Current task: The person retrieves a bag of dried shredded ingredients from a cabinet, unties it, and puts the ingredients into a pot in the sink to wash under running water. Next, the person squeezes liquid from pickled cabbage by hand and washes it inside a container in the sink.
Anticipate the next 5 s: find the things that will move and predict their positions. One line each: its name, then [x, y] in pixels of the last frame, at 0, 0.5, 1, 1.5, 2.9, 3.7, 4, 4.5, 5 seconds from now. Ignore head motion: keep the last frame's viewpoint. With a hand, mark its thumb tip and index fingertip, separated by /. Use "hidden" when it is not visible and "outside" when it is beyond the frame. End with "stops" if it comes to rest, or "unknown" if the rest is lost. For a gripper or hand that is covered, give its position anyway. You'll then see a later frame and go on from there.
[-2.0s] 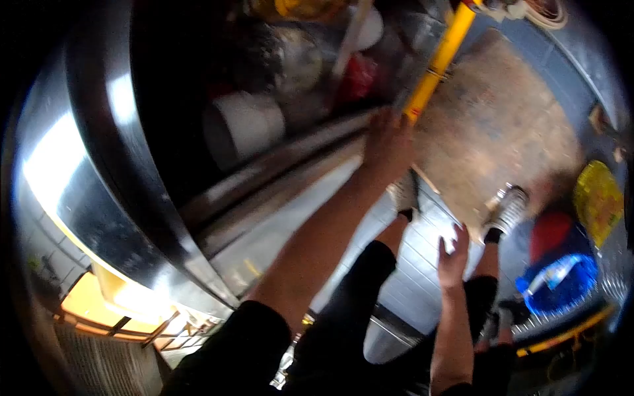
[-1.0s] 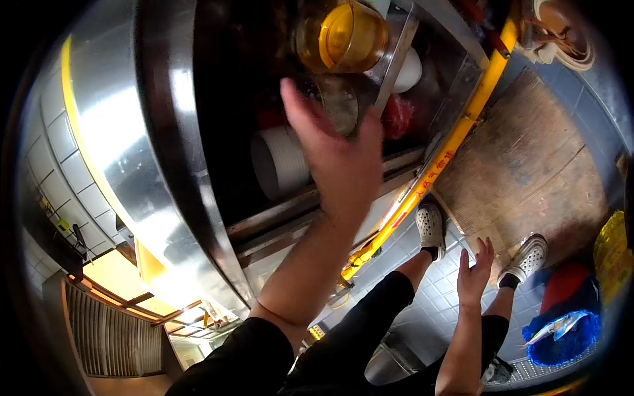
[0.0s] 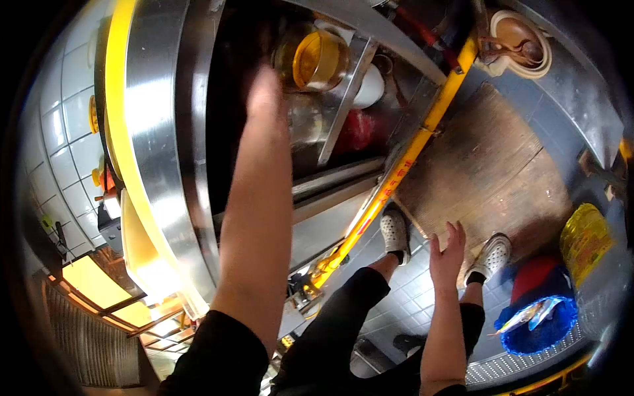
translucent plastic bag of dried shreds: hidden hidden hidden [238, 51] hidden [60, 192] [75, 175] [65, 159] [60, 177]
left hand: [265, 52]/[264, 58] [229, 38]/[220, 46] [219, 45]/[211, 51] [223, 43]/[214, 49] unknown
right hand: [434, 238]/[449, 223] [440, 210]/[454, 192] [442, 193]/[456, 172] [439, 191]/[450, 172] outside unknown

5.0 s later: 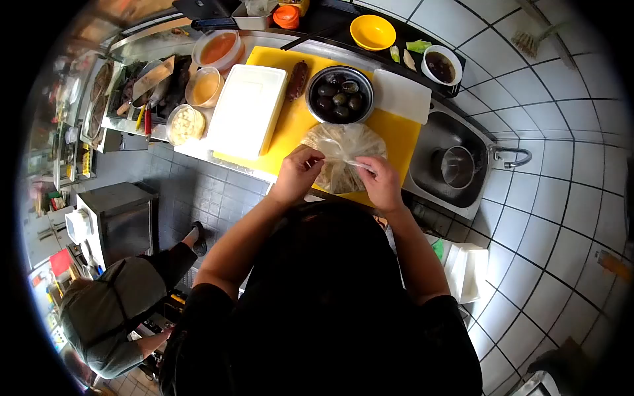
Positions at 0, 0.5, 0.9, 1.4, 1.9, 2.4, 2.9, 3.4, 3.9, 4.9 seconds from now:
translucent plastic bag of dried shreds: [343, 156] [339, 156] [338, 155] [337, 152] [338, 152] [342, 156] [346, 159] [342, 162] [341, 163] [347, 170]
left hand: [321, 165]/[322, 156] [338, 167]/[338, 160] [338, 163]/[337, 158] [343, 161]/[340, 153] [345, 159]/[342, 154] [337, 156]/[337, 152] [325, 133]/[328, 143] [335, 174]/[333, 139] [313, 167]/[314, 159] [300, 167]/[301, 168]
right hand: [359, 168]/[360, 160] [351, 162]/[350, 155] [351, 163]/[352, 156] [351, 155]/[354, 151] [353, 160]/[350, 153] [351, 171]/[351, 165] [371, 189]/[366, 189] [356, 169]/[354, 145] [362, 163]/[356, 151] [379, 193]/[379, 184]

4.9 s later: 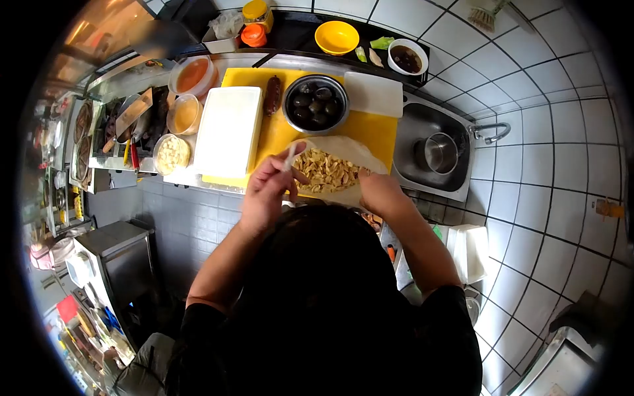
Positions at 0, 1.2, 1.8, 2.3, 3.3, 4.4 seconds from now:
translucent plastic bag of dried shreds: [332, 170] [326, 164] [327, 164] [338, 171] [330, 159] [349, 150]
handful of dried yellow shreds: hidden hidden hidden [325, 149] [333, 146] [437, 123]
left hand: [286, 173]/[288, 173] [287, 171]/[290, 171] [289, 169]/[291, 168] [305, 164]/[304, 165] [292, 132]/[290, 135] [291, 127]/[294, 124]
right hand: [367, 189]/[366, 180] [314, 182]/[307, 154] [322, 176]/[314, 161] [327, 157]/[317, 139] [331, 160]/[320, 141] [436, 132]/[426, 109]

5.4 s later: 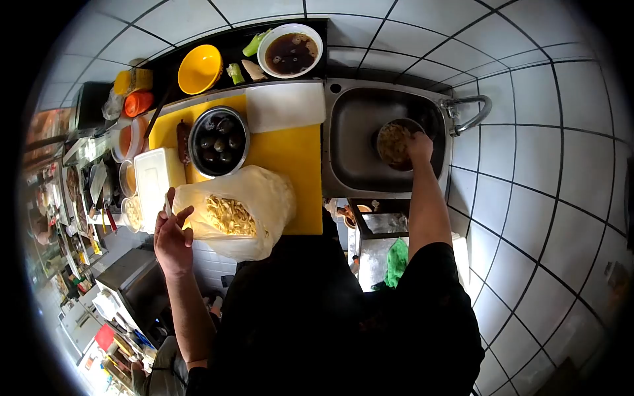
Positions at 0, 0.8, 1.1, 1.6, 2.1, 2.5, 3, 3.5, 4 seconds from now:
translucent plastic bag of dried shreds: [238, 211] [228, 219] [207, 237] [197, 253] [195, 257] [197, 256] [206, 247] [225, 228] [234, 219]
handful of dried yellow shreds: hidden hidden hidden hidden hidden [216, 203] [214, 229] [395, 163] [394, 143]
left hand: [171, 219]/[170, 211] [174, 237]/[175, 220] [170, 247]/[168, 245] [165, 251]/[163, 254] [165, 253]/[164, 253] [166, 248]/[164, 249] [166, 241]/[169, 240] [167, 236]/[167, 232] [172, 239]/[169, 232]
right hand: [407, 137]/[413, 138] [409, 137]/[411, 136] [323, 172]/[321, 168] [204, 235]/[202, 215] [224, 224]/[221, 209] [217, 211]/[223, 201] [204, 228]/[205, 219] [398, 155]/[393, 150] [406, 134]/[409, 132]

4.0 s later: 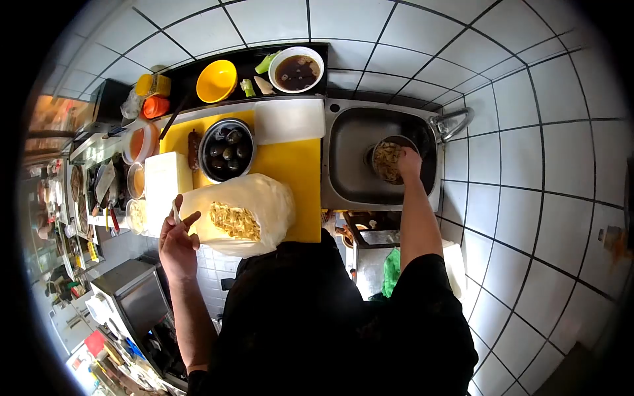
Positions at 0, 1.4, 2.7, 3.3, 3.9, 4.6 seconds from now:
translucent plastic bag of dried shreds: [240, 214] [218, 226] [202, 245] [206, 247] [196, 257] [218, 250]
left hand: [180, 227]/[178, 219] [176, 236]/[177, 230] [165, 258]/[166, 258] [182, 254]/[182, 254] [163, 259]/[160, 257] [205, 251]/[203, 248]
right hand: [399, 150]/[403, 148] [322, 204]/[332, 211] [252, 229]/[256, 216] [232, 243]/[230, 215] [231, 243]/[233, 228] [217, 242]/[220, 236]

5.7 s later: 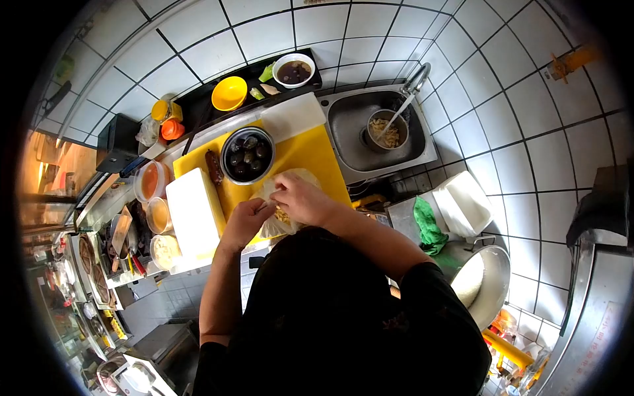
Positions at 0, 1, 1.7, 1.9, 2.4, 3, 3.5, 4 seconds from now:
translucent plastic bag of dried shreds: [287, 201] [278, 204] [278, 201] [276, 199] [271, 202] [268, 200] [274, 202] [277, 201]
left hand: [273, 207]/[264, 218] [240, 214]/[243, 217] [234, 187]/[243, 199] [241, 188]/[249, 194] [259, 179]/[267, 192] [256, 184]/[258, 182] [269, 200]/[269, 195] [269, 194]/[274, 195]
right hand: [280, 206]/[270, 193] [314, 197]/[320, 193] [305, 170]/[311, 177] [309, 160]/[309, 166] [275, 193]/[272, 186] [265, 200]/[271, 201] [270, 190]/[276, 190] [278, 197]/[275, 187]

